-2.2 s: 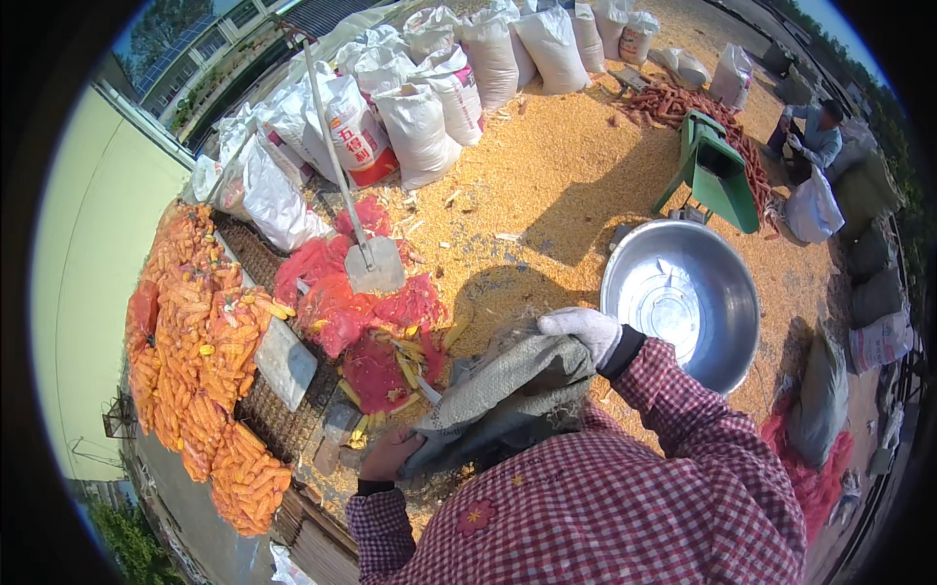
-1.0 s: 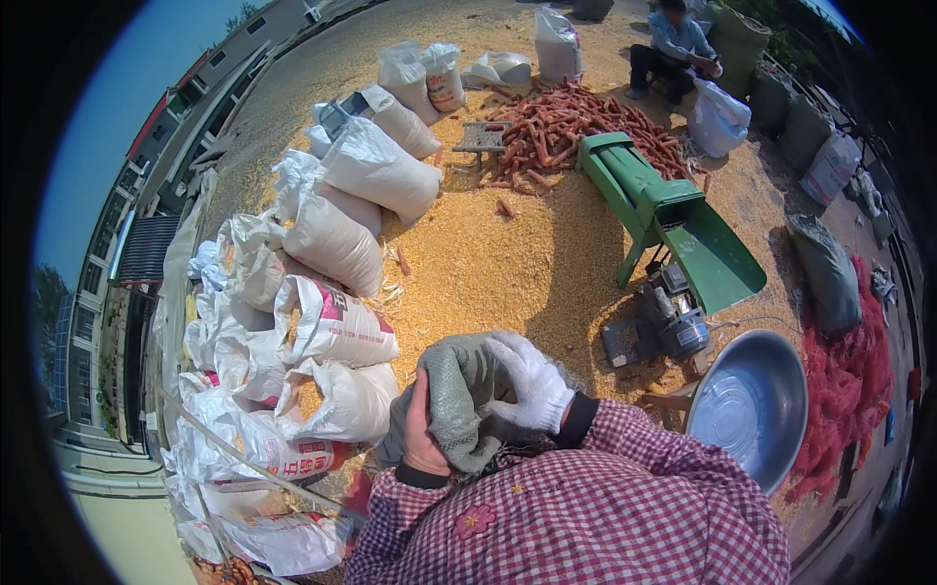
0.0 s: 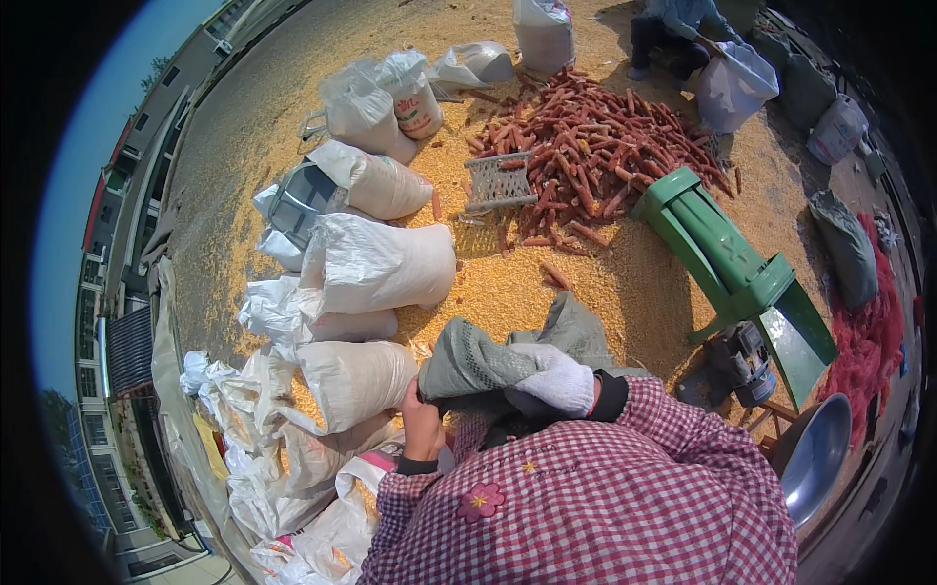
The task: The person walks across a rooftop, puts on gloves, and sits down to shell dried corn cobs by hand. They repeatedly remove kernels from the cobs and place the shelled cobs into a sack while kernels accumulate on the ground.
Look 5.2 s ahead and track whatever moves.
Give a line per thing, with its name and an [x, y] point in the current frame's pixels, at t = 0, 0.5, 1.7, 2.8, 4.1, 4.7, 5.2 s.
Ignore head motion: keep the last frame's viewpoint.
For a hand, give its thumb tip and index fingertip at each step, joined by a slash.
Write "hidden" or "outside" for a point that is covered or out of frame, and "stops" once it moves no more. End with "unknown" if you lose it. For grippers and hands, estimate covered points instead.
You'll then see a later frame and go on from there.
grey-green woven sack: [505, 363] [452, 210] [464, 24] [516, 109] [524, 88] [517, 92] [519, 105]
small folding stool: [499, 181] [499, 181] [499, 181] [501, 207] hidden hidden hidden
left hand: [446, 385]/[433, 363] [373, 209]/[411, 211] outside [487, 101]/[482, 111] [510, 61]/[520, 69] [474, 66]/[487, 66] [486, 72]/[496, 81]
right hand: [503, 376]/[494, 367] [531, 201]/[554, 177] [547, 236]/[547, 241] [488, 176]/[487, 180] [486, 194]/[487, 198] [514, 152]/[522, 154] [529, 144]/[536, 143]

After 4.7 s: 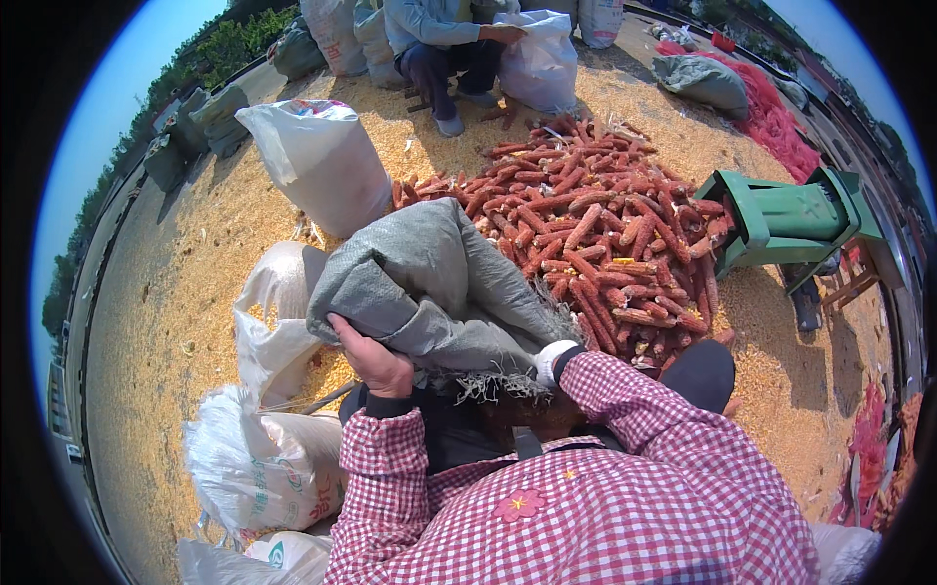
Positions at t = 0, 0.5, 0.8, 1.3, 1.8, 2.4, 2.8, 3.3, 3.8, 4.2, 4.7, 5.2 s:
grey-green woven sack: [425, 292] [436, 305] [446, 326] stops
red corn cob: hidden hidden hidden hidden [621, 220] [558, 280] [532, 277] [464, 327] [505, 303] stops
long red corn cob: hidden hidden hidden hidden hidden hidden [663, 289] [618, 301] [591, 317] [604, 318] [622, 314] [617, 292]
short orange corn cob with leftover kernels: hidden hidden hidden hidden hidden hidden hidden [646, 306] [627, 333] [631, 334] [661, 323] [661, 313]
left hand: [330, 329]/[342, 302] [338, 313]/[360, 307] [348, 317]/[352, 322] [426, 344]/[432, 309] [474, 320]/[468, 318] [566, 285]/[571, 292] [544, 274]/[545, 279] [456, 318]/[461, 309] [596, 315]/[590, 310] [603, 298]/[604, 319] [611, 293]/[620, 305] [492, 300]/[484, 301]
right hand: [530, 376]/[527, 364] [527, 342]/[522, 329] [534, 401]/[519, 383] [588, 288]/[587, 268] [635, 257]/[639, 223] [569, 323]/[581, 296] [655, 256]/[672, 256] [634, 249]/[639, 260] [608, 291]/[606, 290] [615, 293]/[614, 289] [641, 285]/[637, 279] [649, 264]/[646, 264]

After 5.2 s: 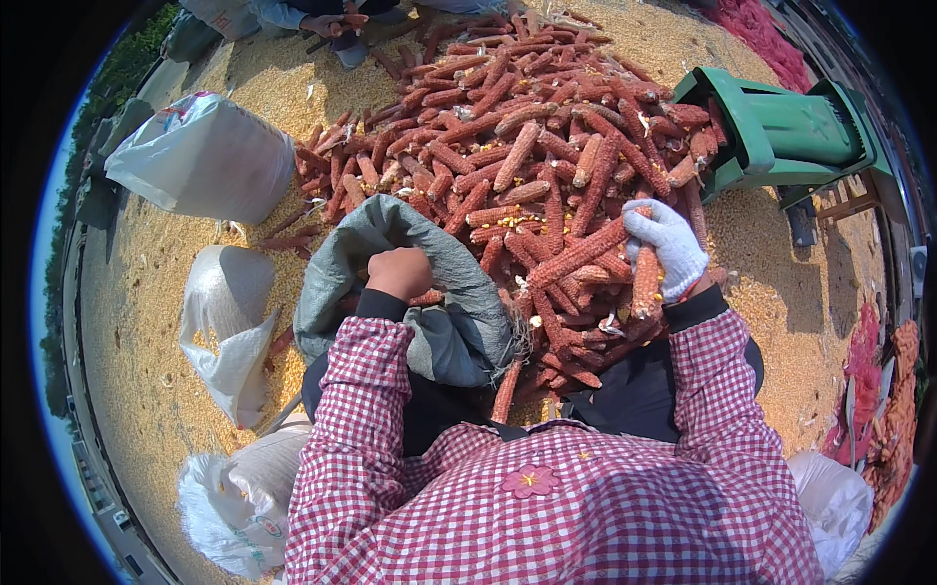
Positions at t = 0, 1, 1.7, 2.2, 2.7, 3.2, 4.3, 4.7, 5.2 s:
long red corn cob: [581, 252] [391, 294] stops
short orange corn cob with leftover kernels: [644, 281] [580, 279] [560, 264] [564, 289] [588, 289] [562, 292] [577, 256] [590, 253] [576, 261]
left hand: [426, 269]/[418, 269] [565, 262]/[569, 273] [549, 240]/[554, 272] [553, 255]/[555, 283] [580, 306]/[570, 291] [554, 299]/[547, 290] [568, 275]/[547, 255] [569, 274]/[559, 249] [544, 276]/[548, 245]
right hand: [626, 213]/[622, 210] [582, 257]/[583, 261] [564, 269]/[570, 253] [563, 272]/[560, 262] [584, 257]/[586, 247] [561, 293]/[572, 287] [605, 249]/[602, 248] [608, 257]/[603, 236] [602, 268]/[600, 247]

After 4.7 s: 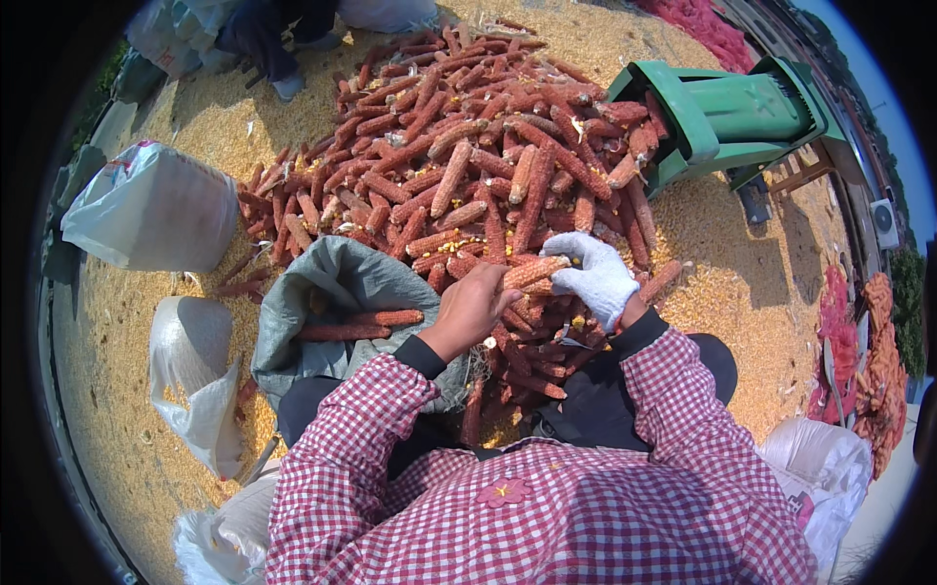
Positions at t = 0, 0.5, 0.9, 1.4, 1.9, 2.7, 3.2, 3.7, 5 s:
grey-green woven sack: [348, 320] [348, 320] [361, 327] [360, 327] [305, 294] [348, 299] stops
short orange corn cob with leftover kernels: [533, 272] [520, 281] [531, 278] [361, 282] stops
pair of red and orange corn cobs: hidden hidden hidden hidden hidden [563, 267] [605, 287] [453, 318] [350, 297]
left hand: [516, 293]/[504, 268] [491, 298]/[491, 267] [272, 317]/[261, 310] [258, 305]/[261, 299] [166, 255]/[165, 239] [418, 293]/[416, 278] [467, 358]/[462, 349] [452, 293]/[449, 274] [525, 313]/[506, 248]
right hand: [554, 271]/[546, 250] [549, 282]/[545, 260] [552, 272]/[553, 256] [453, 318]/[466, 307] [446, 228]/[451, 232] [580, 289]/[587, 255] [614, 273]/[578, 246] [481, 333]/[473, 273] [618, 239]/[618, 209]

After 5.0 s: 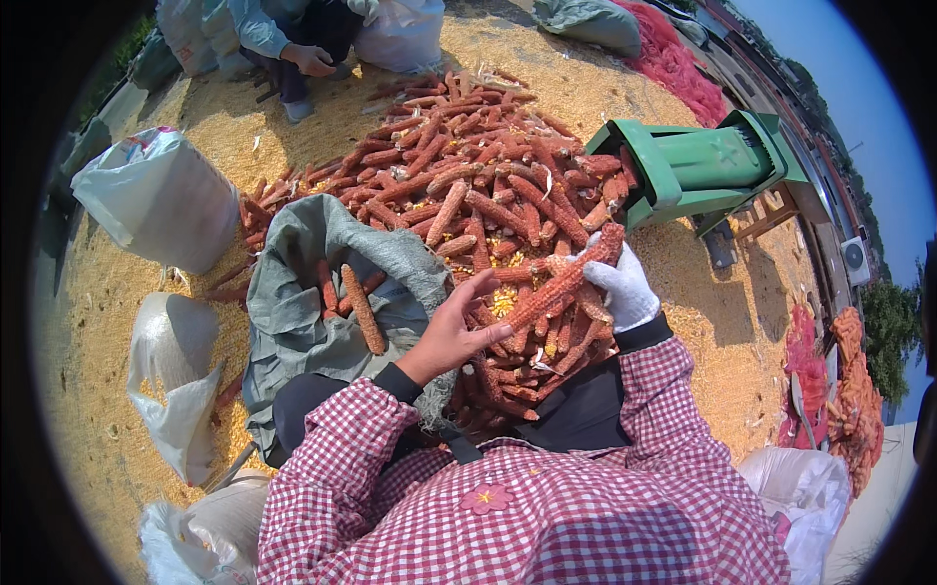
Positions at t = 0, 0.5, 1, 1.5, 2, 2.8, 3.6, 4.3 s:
bunch of three corn cobs: [561, 287] [500, 318] [475, 322] [338, 314] [350, 316] [350, 316] [350, 316] hidden
handful of red and orange corn cobs: hidden hidden hidden hidden [551, 191] [571, 302] [495, 273] [355, 305]
left hand: [506, 328]/[491, 273] [488, 308]/[492, 284] [495, 311]/[481, 285] [358, 284]/[335, 274] [411, 284]/[409, 276] [528, 334]/[533, 284] [491, 292]/[488, 281] [367, 299]/[363, 299]
right hand: [586, 265]/[587, 242] [514, 313]/[513, 268] [500, 343]/[504, 280] [532, 244]/[536, 204] [555, 235]/[547, 219] [570, 321]/[572, 282] [571, 280]/[577, 265] [569, 225]/[577, 192]

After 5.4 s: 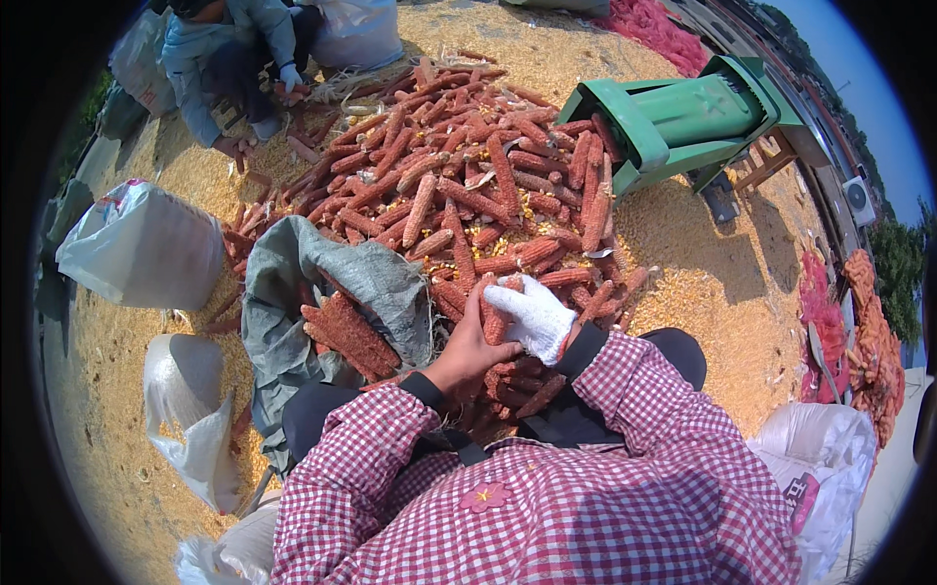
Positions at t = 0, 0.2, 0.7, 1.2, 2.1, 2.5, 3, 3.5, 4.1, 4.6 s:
dark red corn cob: [496, 312] [457, 291] [342, 316] hidden hidden hidden hidden hidden hidden hidden
large pale pink corn cob: [597, 216] [610, 198] [591, 191] [549, 273] [488, 276] [477, 298] [488, 304] [489, 306] [486, 312] [355, 330]
slim orange-red corn cob: hidden hidden [606, 187] [569, 315] [539, 312] [537, 318] [524, 310] [530, 304] [551, 291] [528, 317]
left hand: [519, 346]/[486, 279] [481, 313]/[457, 272] [351, 293]/[324, 287] [501, 304]/[500, 285] [481, 273]/[486, 265] [481, 272]/[476, 270] [492, 284]/[484, 280] [486, 282]/[483, 278] [464, 270]/[478, 273] [332, 268]/[347, 278]
right hand: [492, 288]/[490, 283] [576, 220]/[595, 208] [583, 218]/[619, 201] [545, 308]/[544, 304] [518, 304]/[517, 290] [512, 317]/[515, 303] [505, 313]/[514, 301] [512, 311]/[517, 303] [540, 277]/[547, 270] [517, 271]/[512, 279]

